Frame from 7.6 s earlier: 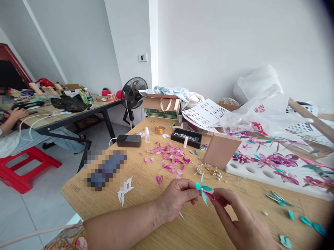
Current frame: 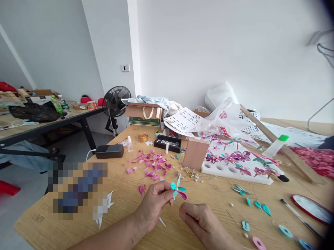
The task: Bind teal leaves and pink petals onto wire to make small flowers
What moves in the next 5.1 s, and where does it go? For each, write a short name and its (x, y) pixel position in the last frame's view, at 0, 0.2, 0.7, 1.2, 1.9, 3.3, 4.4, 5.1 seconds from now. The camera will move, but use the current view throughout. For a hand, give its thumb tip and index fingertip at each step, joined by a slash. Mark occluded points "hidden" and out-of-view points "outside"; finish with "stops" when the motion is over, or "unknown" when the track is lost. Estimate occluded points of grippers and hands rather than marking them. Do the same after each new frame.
teal and pink wire flower: (178, 189) (175, 190) (178, 205) (182, 220) (183, 229) (179, 217) (180, 213) (183, 221)
left hand: (175, 190)/(174, 197) (174, 193)/(173, 196) (174, 204)/(173, 206) (179, 217)/(179, 220) (177, 225)/(178, 229) (179, 215)/(176, 219) (180, 214)/(176, 215) (183, 223)/(178, 223)
right hand: (181, 212)/(192, 227) (182, 212)/(191, 226) (204, 195)/(198, 192) (185, 209)/(189, 220) (186, 218)/(181, 211) (186, 220)/(187, 206) (267, 196)/(264, 193) (247, 187)/(242, 183)

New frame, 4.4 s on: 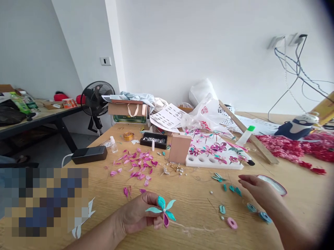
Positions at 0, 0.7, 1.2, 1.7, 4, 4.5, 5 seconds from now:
teal and pink wire flower: (164, 211) (166, 218) (167, 220) (167, 221) (165, 212) stops
bright teal wired leaf: (232, 188) hidden hidden hidden hidden hidden (239, 181)
slender teal wired leaf: (219, 176) (219, 176) (227, 185) (231, 182) (226, 175) stops
left hand: (163, 212)/(160, 213) (167, 220)/(162, 221) (167, 222)/(164, 223) (167, 221)/(164, 224) (164, 212)/(162, 217) (165, 214)/(162, 217) (165, 215)/(163, 218)
right hand: (239, 180)/(237, 177) (224, 174)/(220, 171) (228, 176)/(222, 174) (231, 175)/(225, 172) (239, 177)/(239, 178) (225, 185)/(233, 192) (237, 179)/(241, 186)

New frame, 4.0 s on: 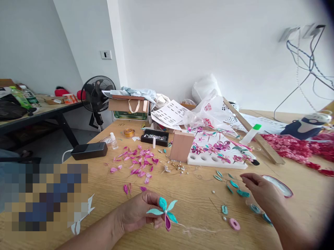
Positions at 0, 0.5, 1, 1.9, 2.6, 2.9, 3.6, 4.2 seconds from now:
pale teal oval leaf: (224, 209) (224, 209) (224, 209) (224, 209) (224, 209) (224, 209) (228, 211) (228, 200)
bright teal wired leaf: (244, 194) (244, 194) (244, 194) (244, 194) (251, 192) (245, 193) stops
bright teal wired leaf: hidden hidden (243, 181) (239, 190) stops
right hand: (243, 177)/(242, 178) (228, 185)/(236, 192) (241, 180)/(245, 186) unknown

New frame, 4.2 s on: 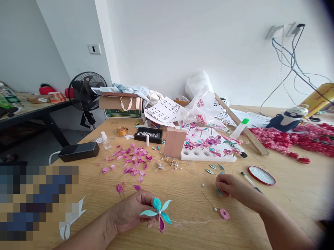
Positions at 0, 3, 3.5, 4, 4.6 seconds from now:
teal and pink wire flower: (159, 213) (155, 200) (152, 196) (155, 185) (157, 191)
pale teal oval leaf: (219, 192) (208, 182) stops
left hand: (159, 213)/(156, 215) (152, 204)/(152, 202) (150, 201)/(150, 198) (152, 187)/(153, 189) (155, 190)/(155, 195)

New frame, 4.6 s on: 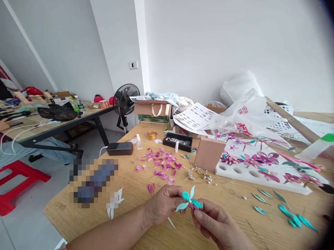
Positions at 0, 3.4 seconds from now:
teal and pink wire flower: (190, 201) (183, 220)
left hand: (188, 200)/(187, 205) (176, 221)/(181, 222)
right hand: (192, 209)/(190, 219) (174, 174)/(172, 173)

